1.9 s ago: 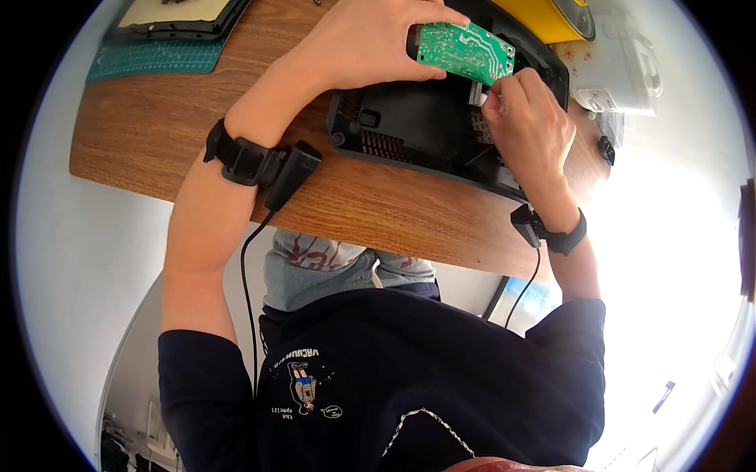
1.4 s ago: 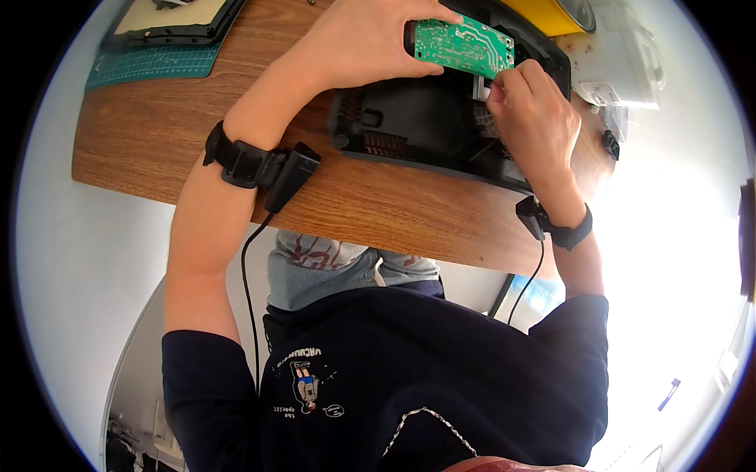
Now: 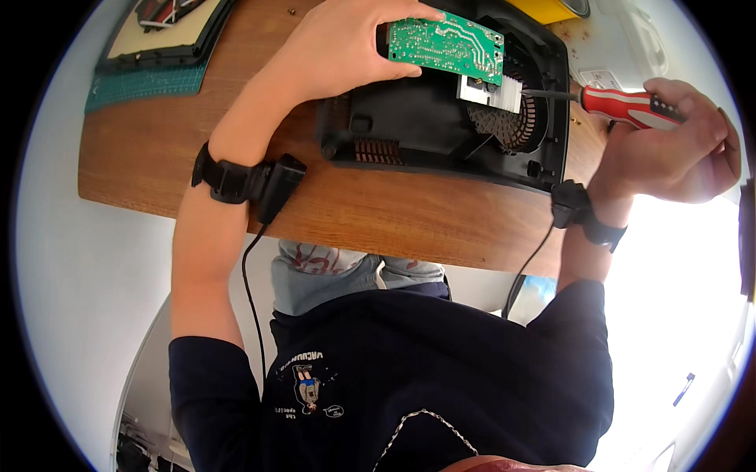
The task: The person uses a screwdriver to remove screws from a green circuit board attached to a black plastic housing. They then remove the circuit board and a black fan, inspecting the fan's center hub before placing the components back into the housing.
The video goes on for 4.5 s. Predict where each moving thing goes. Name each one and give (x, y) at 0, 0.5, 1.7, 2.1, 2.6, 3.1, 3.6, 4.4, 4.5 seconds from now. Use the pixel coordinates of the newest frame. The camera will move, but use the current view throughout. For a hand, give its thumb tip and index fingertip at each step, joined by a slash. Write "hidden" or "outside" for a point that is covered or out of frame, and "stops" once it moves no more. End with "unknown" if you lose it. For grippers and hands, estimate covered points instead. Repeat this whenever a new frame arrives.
stars-and-stripes screwdriver: (614, 105) (579, 88) (585, 81) (584, 82) (585, 72) (596, 70) (582, 68) (496, 77) (493, 78)
small brass screw: (484, 86) (484, 86) (503, 80) (498, 80) (488, 82) (490, 82) (483, 83) hidden hidden
left hand: (416, 67)/(438, 17) (415, 74)/(439, 19) (388, 71)/(430, 21) (388, 72)/(429, 22) (391, 72)/(428, 21) (388, 73)/(424, 20) (387, 72)/(424, 20) (393, 69)/(426, 19) (392, 69)/(426, 20)
right hand: (676, 92)/(674, 90) (667, 78)/(623, 73) (681, 82)/(676, 54) (672, 93)/(670, 59) (586, 40)/(632, 26) (599, 64)/(630, 7) (588, 52)/(615, 12) (487, 78)/(489, 68) (485, 78)/(487, 68)

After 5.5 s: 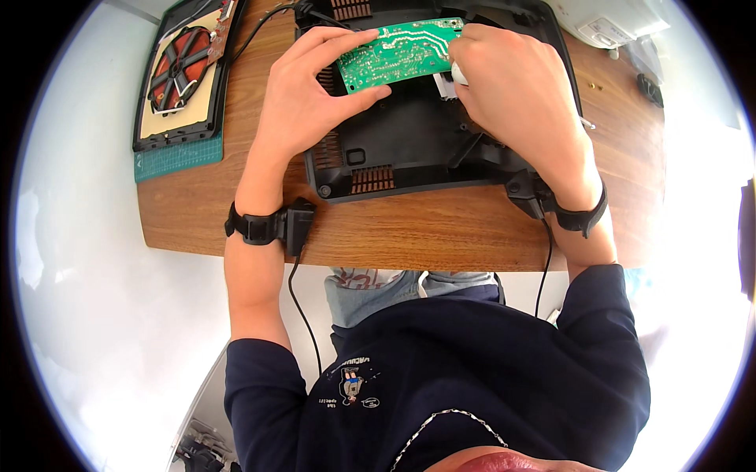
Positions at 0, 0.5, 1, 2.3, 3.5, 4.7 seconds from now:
green circuit board with heat sink: (400, 54) (397, 49) (396, 49) (395, 44) (390, 43) (387, 39)
stars-and-stripes screwdriver: (462, 73) (466, 65) (476, 57) (461, 65) (482, 51) (473, 57)
left hand: (374, 92)/(377, 35) (375, 87)/(374, 33) (377, 85)/(371, 35) (378, 81)/(368, 27) (381, 81)/(359, 27) (387, 75)/(356, 18)
right hand: (470, 73)/(472, 65) (468, 64)/(467, 58) (457, 64)/(470, 55) (462, 62)/(463, 58) (456, 54)/(469, 52) (466, 54)/(471, 48)

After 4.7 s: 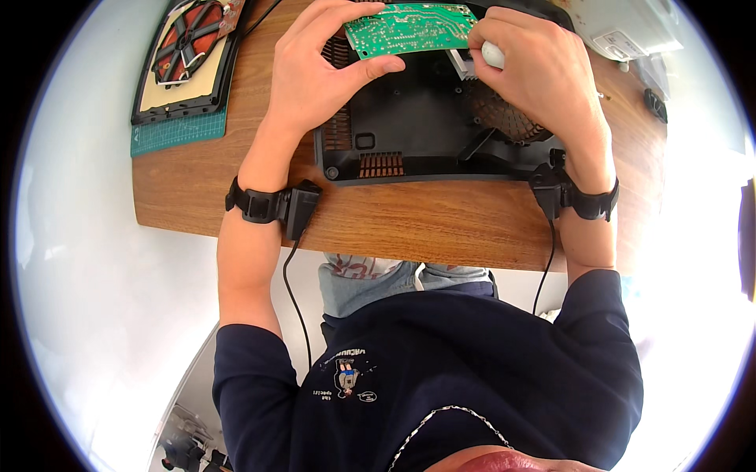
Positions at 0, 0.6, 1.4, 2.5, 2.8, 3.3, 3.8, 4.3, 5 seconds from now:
green circuit board with heat sink: (411, 28) (411, 30) (421, 36) stops
stars-and-stripes screwdriver: (494, 55) (507, 49) (573, 53) (563, 51) (563, 51) (558, 51) (533, 37) stops
small brass screw: hidden (466, 53) (485, 65) stops
left hand: (408, 64)/(381, 4) (394, 55)/(379, 7) (393, 67)/(391, 3) stops
right hand: (488, 52)/(493, 47) (495, 38)/(499, 35) (671, 49)/(624, 20) (665, 38)/(612, 12) (664, 39)/(612, 13) (650, 39)/(608, 14) outside unknown

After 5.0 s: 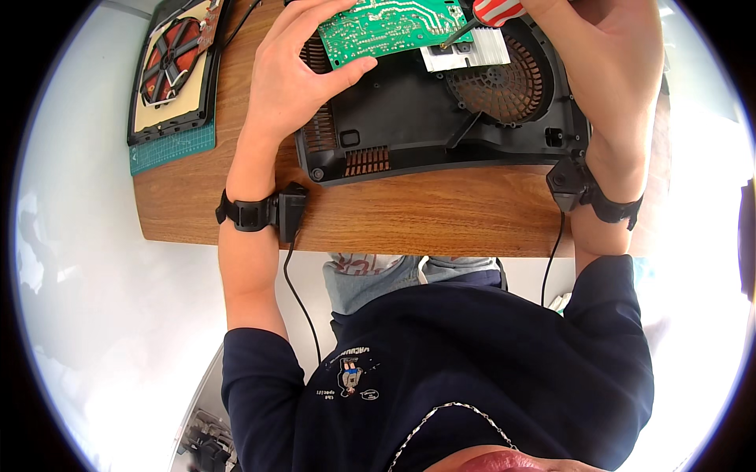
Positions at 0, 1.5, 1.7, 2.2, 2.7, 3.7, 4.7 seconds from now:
stars-and-stripes screwdriver: (499, 8) (462, 46) (461, 49) (491, 29) (555, 5) (660, 53) (661, 42)
small brass screw: (444, 47) hidden hidden hidden (480, 4) outside hidden

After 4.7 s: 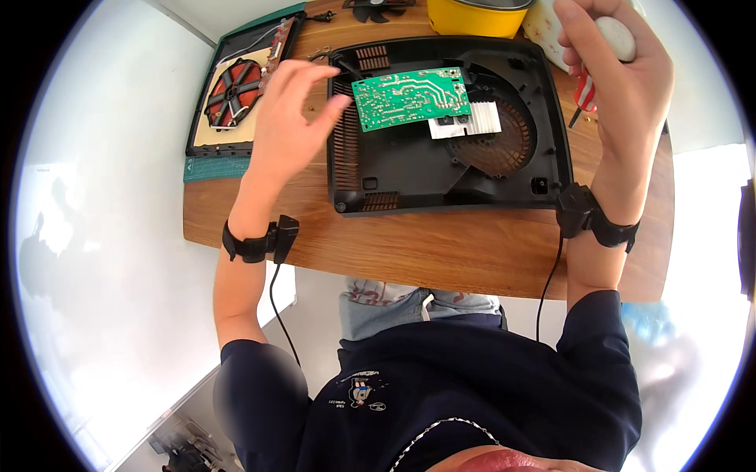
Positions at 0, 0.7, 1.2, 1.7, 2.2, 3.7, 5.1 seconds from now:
stars-and-stripes screwdriver: (594, 76) (586, 65) (497, 81) (481, 82) (457, 66) (437, 79) (436, 96)
left hand: (345, 103)/(335, 72) (407, 126)/(415, 63) (385, 138)/(398, 63) (386, 142)/(381, 62) (390, 132)/(384, 76) (388, 134)/(380, 81) (384, 136)/(379, 85)
right hand: (567, 3)/(563, 6) (556, 0)/(555, 4) (519, 41)/(507, 45) (519, 35)/(500, 39) (436, 50)/outside (439, 62)/outside (421, 77)/outside

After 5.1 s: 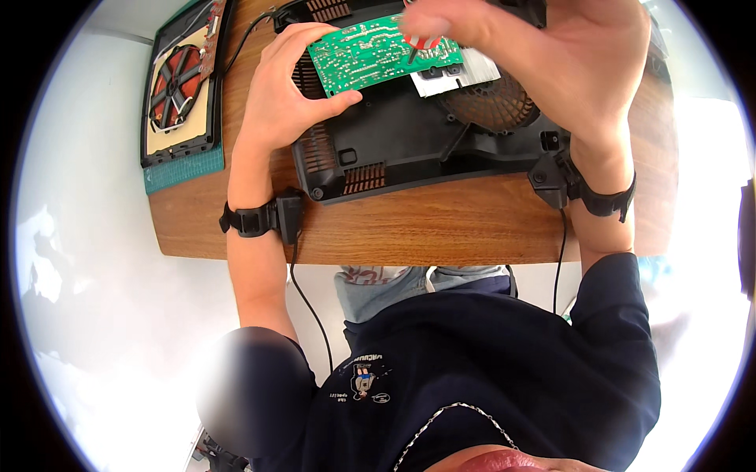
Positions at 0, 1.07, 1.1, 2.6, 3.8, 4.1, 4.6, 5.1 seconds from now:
stars-and-stripes screwdriver: (424, 32) (418, 20) (419, 20) (434, 22) (432, 51) stops

